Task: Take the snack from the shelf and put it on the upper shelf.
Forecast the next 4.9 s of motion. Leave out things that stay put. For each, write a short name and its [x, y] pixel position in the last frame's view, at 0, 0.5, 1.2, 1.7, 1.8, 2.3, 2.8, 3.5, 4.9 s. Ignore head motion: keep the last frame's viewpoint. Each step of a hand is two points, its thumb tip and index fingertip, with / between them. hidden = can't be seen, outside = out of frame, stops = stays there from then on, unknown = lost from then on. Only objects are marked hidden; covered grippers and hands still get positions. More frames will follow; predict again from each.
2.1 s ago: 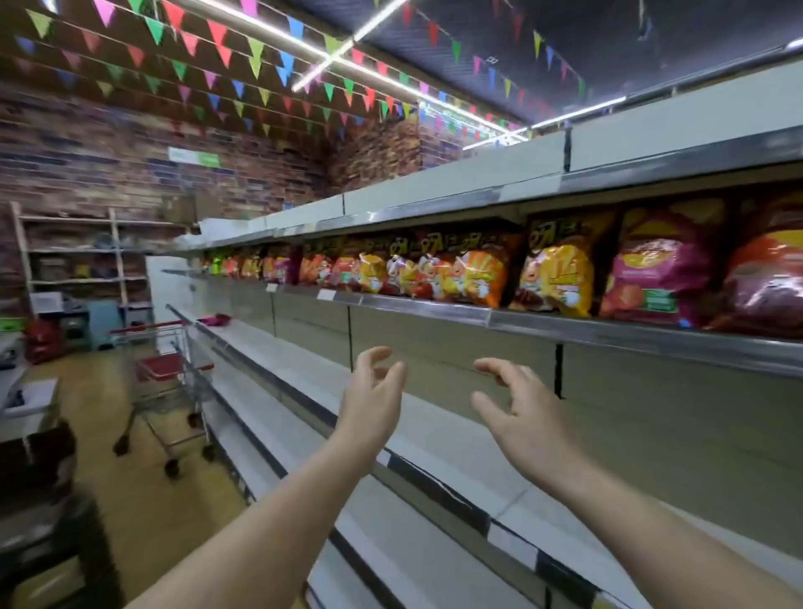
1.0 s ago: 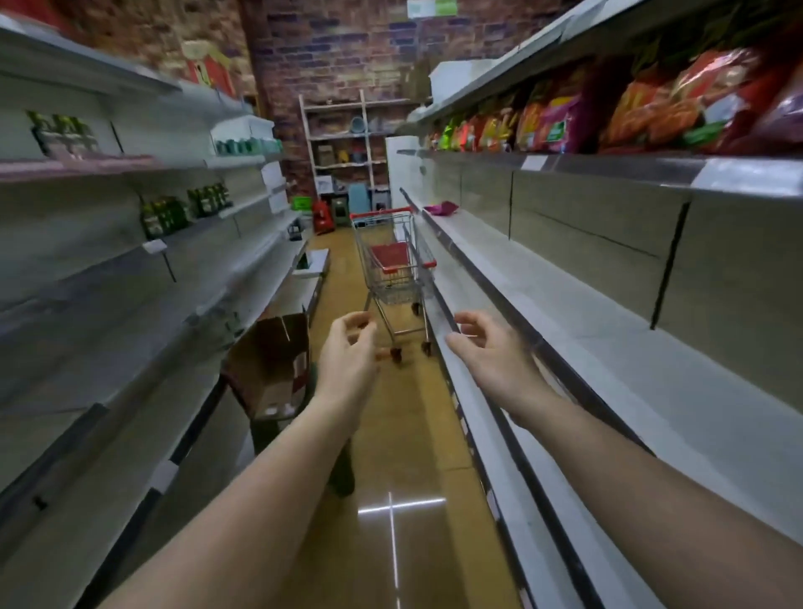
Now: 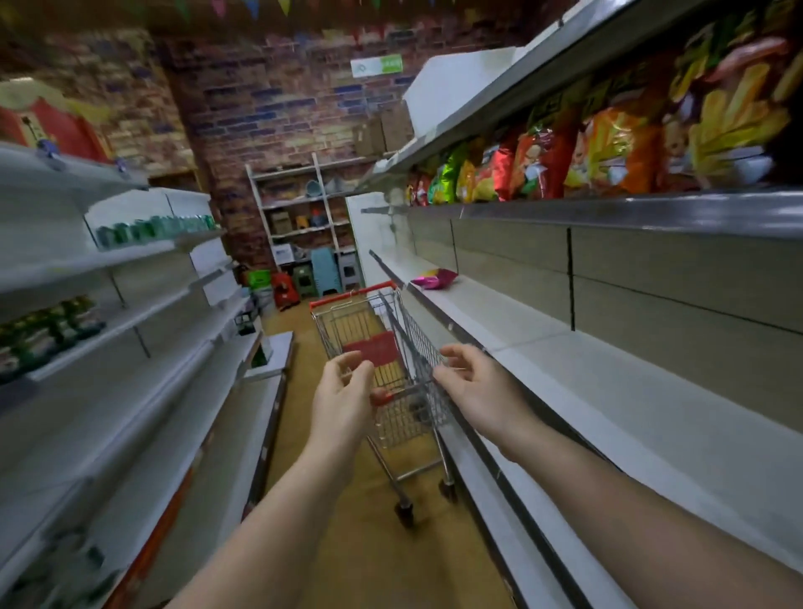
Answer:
magenta Copico chip bag: [434, 279] [434, 279] [434, 279] [431, 277] [432, 278] [431, 280] [401, 278] [392, 254] [417, 230]
left hand: [365, 355]/[365, 349] [365, 276]/[366, 274] [383, 259]/[383, 260] [396, 270]/[397, 272] [399, 271]/[400, 273] [401, 278]/[402, 281] [373, 263]/[386, 281] [373, 248]/[382, 254] [396, 217]/[427, 213]
right hand: [434, 357]/[434, 337] [394, 288]/[399, 282] [414, 272]/[419, 274] [427, 277]/[435, 276] [428, 277]/[437, 275] [431, 276]/[431, 275] [405, 268]/[401, 265] [393, 261]/[386, 258] [405, 213]/[414, 207]

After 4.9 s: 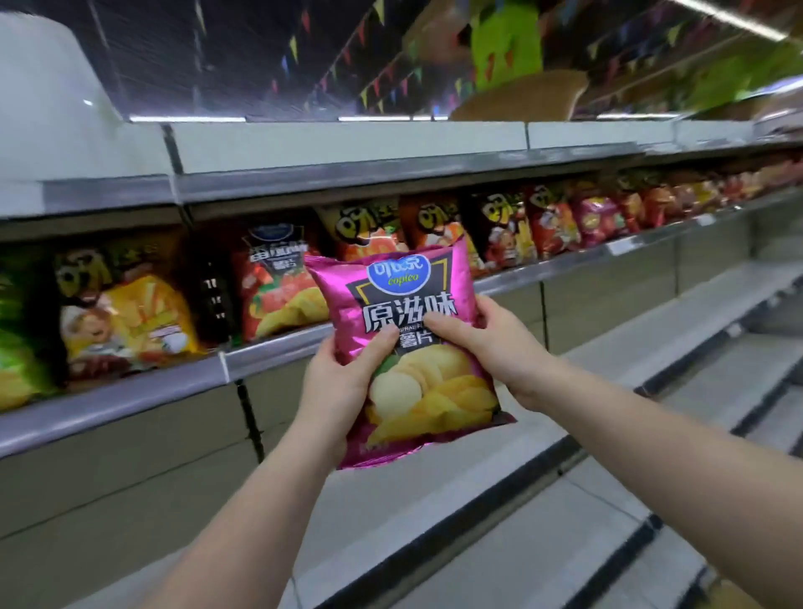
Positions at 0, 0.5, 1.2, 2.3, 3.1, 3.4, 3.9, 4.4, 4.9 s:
magenta Copico chip bag: [408, 354] [627, 314] [735, 264] outside outside outside outside outside [796, 171]
left hand: [406, 333]/[388, 324] [615, 300]/[599, 297] [727, 249]/[714, 250] outside outside outside outside outside/[782, 156] [799, 162]/[777, 160]
right hand: [421, 317]/[426, 302] [635, 285]/[651, 274] [746, 240]/[749, 237] outside outside outside outside outside/[796, 161] outside/[790, 159]

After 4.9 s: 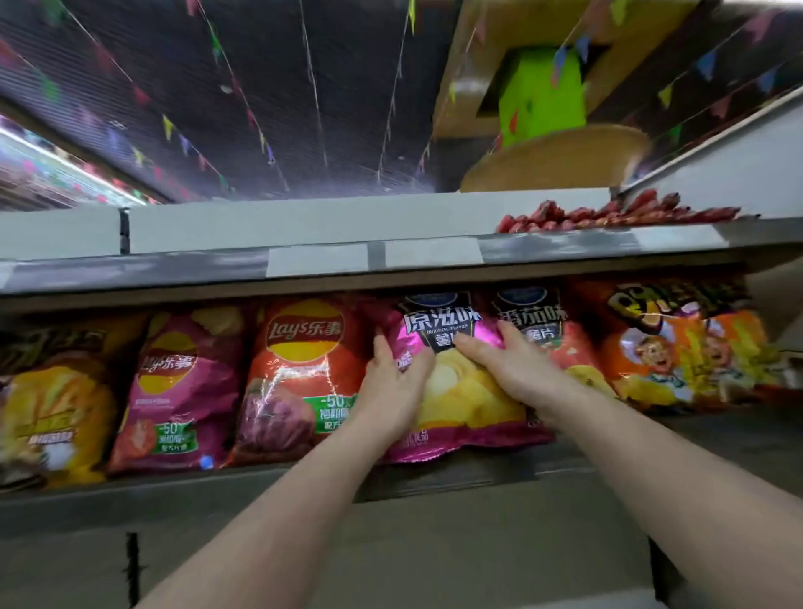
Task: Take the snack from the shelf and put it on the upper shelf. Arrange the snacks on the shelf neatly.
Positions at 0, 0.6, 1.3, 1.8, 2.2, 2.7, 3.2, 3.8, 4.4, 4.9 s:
magenta Copico chip bag: [452, 373] [428, 366] [433, 370] [425, 365] stops
orange potato stick bag: [642, 345] [642, 345] [642, 345] [642, 345] [639, 341] [634, 351] [606, 352] [606, 350] [608, 344] [626, 345]
left hand: [427, 343]/[377, 323] [448, 390]/[417, 319] [444, 403]/[409, 336] [483, 380]/[434, 324] [614, 346]/[570, 284] [678, 304]/[645, 272] [655, 324]/[618, 298] [668, 331]/[623, 344] [677, 318]/[638, 294] [560, 336]/[511, 299]
right hand: [455, 333]/[484, 317] [447, 344]/[482, 322] [464, 399]/[485, 353] [624, 388]/[623, 350] [675, 325]/[679, 288] [673, 290]/[664, 270] [655, 313]/[645, 319] [688, 322]/[661, 320] [677, 326]/[668, 309] [557, 338]/[551, 290]

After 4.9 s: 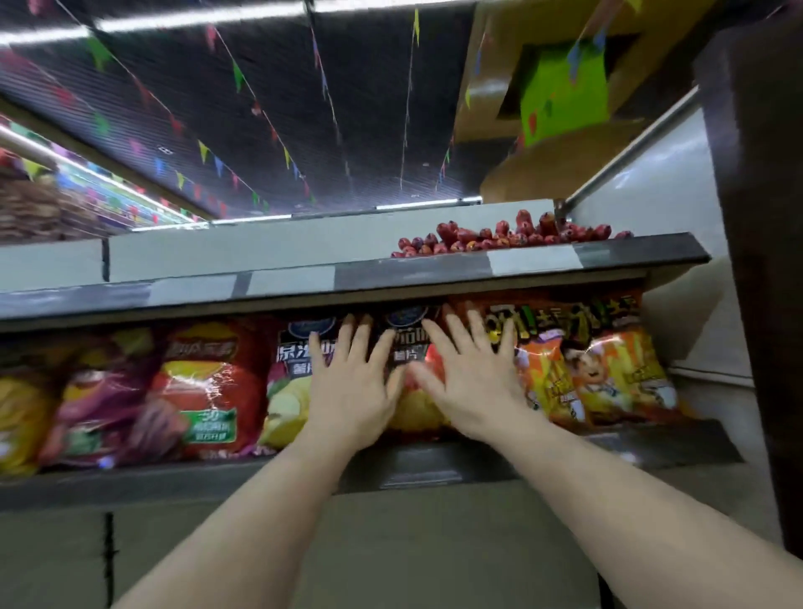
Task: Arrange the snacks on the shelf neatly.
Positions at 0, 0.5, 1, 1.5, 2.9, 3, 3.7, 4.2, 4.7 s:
left hand: [410, 356]/[389, 319] [398, 381]/[379, 339] [318, 385]/[298, 341] [221, 391]/[205, 346] [9, 429]/[15, 387] outside outside/[7, 369] outside outside
right hand: [411, 358]/[423, 311] [404, 373]/[426, 337] [345, 382]/[361, 329] [256, 379]/[280, 328] [66, 424]/[105, 366] [26, 424]/[68, 368] outside/[93, 368] outside outside

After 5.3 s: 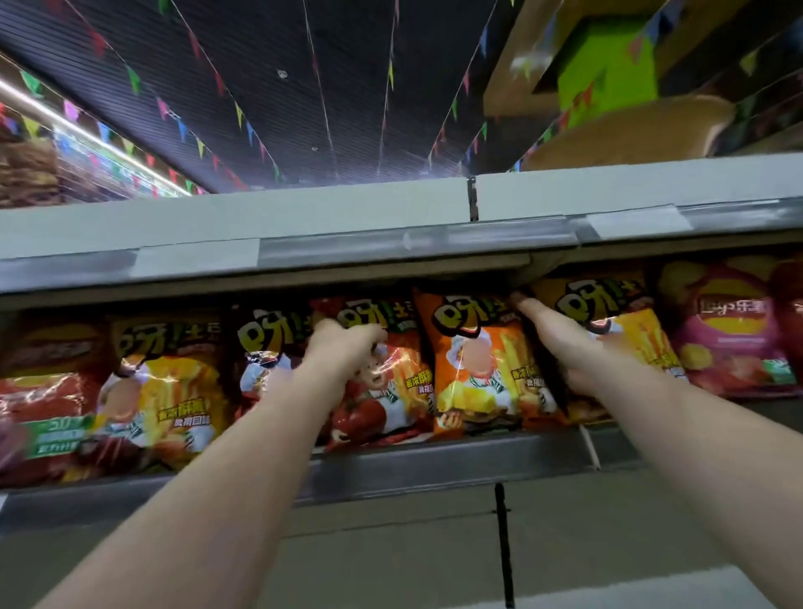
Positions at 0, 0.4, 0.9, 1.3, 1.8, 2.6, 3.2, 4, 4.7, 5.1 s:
left hand: [380, 329]/[360, 340] [373, 295]/[374, 324] [375, 306]/[338, 316] [339, 307]/[308, 299] [168, 400]/[127, 392] [202, 385]/[194, 336] [136, 399]/[157, 345] outside outside outside
right hand: [503, 295]/[504, 321] [492, 292]/[495, 319] [505, 296]/[521, 312] [390, 328]/[388, 280] [295, 390]/[301, 341] [239, 375]/[280, 341] [194, 385]/[261, 328] outside outside outside

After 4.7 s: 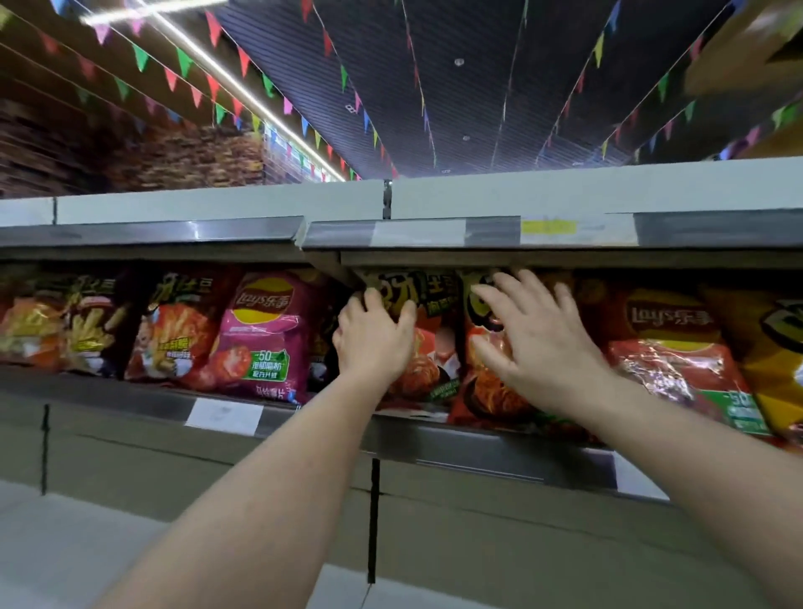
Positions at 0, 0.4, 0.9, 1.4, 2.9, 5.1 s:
dark red snack bag with green label: [412, 342] [396, 343] [414, 347] [413, 345] [344, 336] [344, 336]
red and olive potato snack bag: [517, 358] [517, 358] [502, 355] [506, 354] [331, 331] [331, 331]
left hand: [407, 300]/[371, 291] [398, 293]/[381, 298] [395, 284]/[371, 273] [390, 295]/[395, 321] [178, 309]/[206, 275] [156, 300]/[166, 301]
right hand: [462, 324]/[466, 273] [399, 342]/[430, 307] [446, 299]/[485, 297] [486, 302]/[521, 306] [198, 316]/[268, 291] [281, 285]/[321, 308]

